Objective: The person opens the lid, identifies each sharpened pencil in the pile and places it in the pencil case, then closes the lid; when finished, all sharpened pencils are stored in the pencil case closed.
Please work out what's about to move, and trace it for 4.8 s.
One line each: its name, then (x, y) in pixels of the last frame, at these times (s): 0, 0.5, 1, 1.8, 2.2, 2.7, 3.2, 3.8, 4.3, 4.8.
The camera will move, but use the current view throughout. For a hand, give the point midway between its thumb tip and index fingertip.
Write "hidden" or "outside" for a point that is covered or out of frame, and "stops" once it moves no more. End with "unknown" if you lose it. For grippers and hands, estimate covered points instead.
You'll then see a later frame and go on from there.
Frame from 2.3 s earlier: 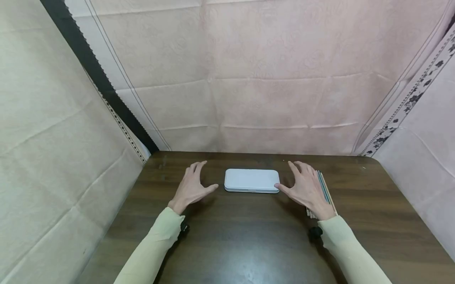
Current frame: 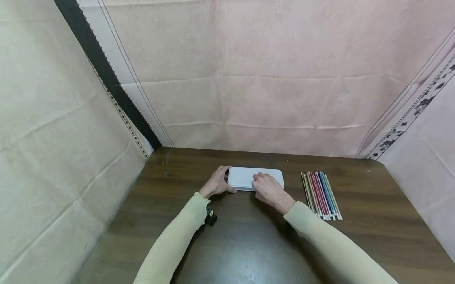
white pencil case lid: (255, 177) (254, 173) (255, 163) (256, 159) stops
right hand: (256, 189) (256, 184) (272, 163) (276, 154) (279, 155) (299, 165) (323, 181) (331, 193) (334, 194) (336, 196)

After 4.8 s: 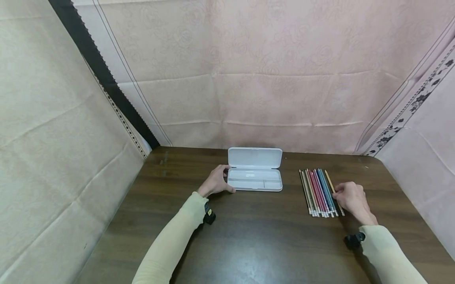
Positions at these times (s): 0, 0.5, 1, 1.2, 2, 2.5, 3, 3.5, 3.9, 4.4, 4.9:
yellow pencil: (334, 192) (333, 189) (322, 181) (317, 181) (301, 179) (291, 177) (278, 177) (272, 178) (267, 177) (261, 176) (256, 176)
right hand: (334, 194) (334, 191) (324, 186) (320, 186) (306, 183) (293, 180) (283, 179) (274, 179) (268, 179) (261, 177) (257, 177)

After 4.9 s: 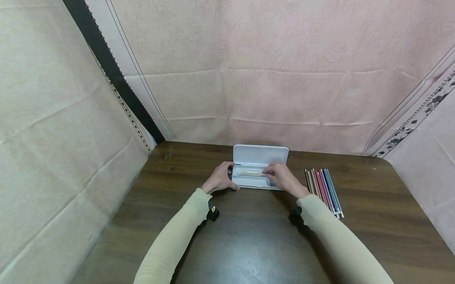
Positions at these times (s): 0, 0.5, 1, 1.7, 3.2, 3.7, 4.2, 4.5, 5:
right hand: (263, 175) (261, 175) (261, 176) (261, 176) (313, 182) (328, 188) (332, 193) (334, 193) (335, 196)

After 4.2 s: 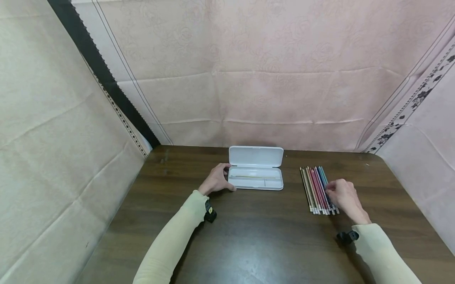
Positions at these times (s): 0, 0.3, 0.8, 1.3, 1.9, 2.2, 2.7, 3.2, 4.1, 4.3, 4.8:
light blue pencil: (326, 187) (327, 188) (327, 188) (328, 188) (327, 186) (325, 184) (319, 181) (310, 180) (292, 176) (289, 176) (279, 174)
right hand: (327, 190) (328, 190) (330, 192) (330, 193) (329, 191) (326, 190) (319, 188) (312, 187) (295, 179) (291, 178) (282, 176)

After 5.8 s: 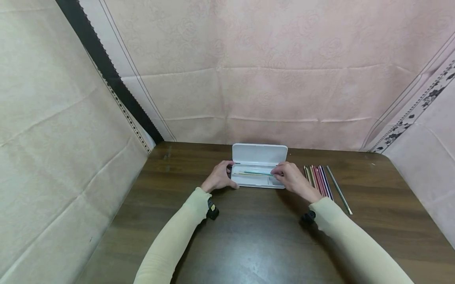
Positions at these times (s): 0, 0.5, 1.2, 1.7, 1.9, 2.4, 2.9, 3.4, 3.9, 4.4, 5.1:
right hand: (271, 175) (267, 173) (264, 174) (265, 173) (264, 174) (263, 174) (265, 170) (278, 171) (298, 177) (315, 180) (325, 190)

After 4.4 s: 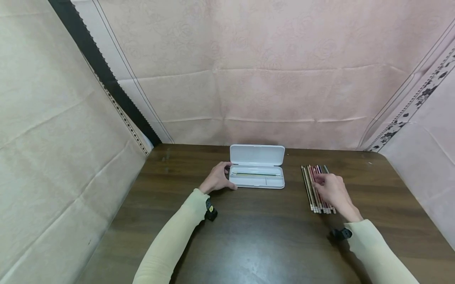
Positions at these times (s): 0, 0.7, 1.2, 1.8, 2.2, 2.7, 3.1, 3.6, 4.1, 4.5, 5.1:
purple pencil: (323, 187) (323, 187) (323, 187) (325, 189) (325, 189) (325, 188) (325, 187) (322, 185) (317, 183) (309, 181) (298, 180)
right hand: (312, 180) (322, 189) (325, 190) (326, 194) (326, 195) (326, 194) (325, 192) (323, 190) (317, 188) (311, 186) (300, 183)

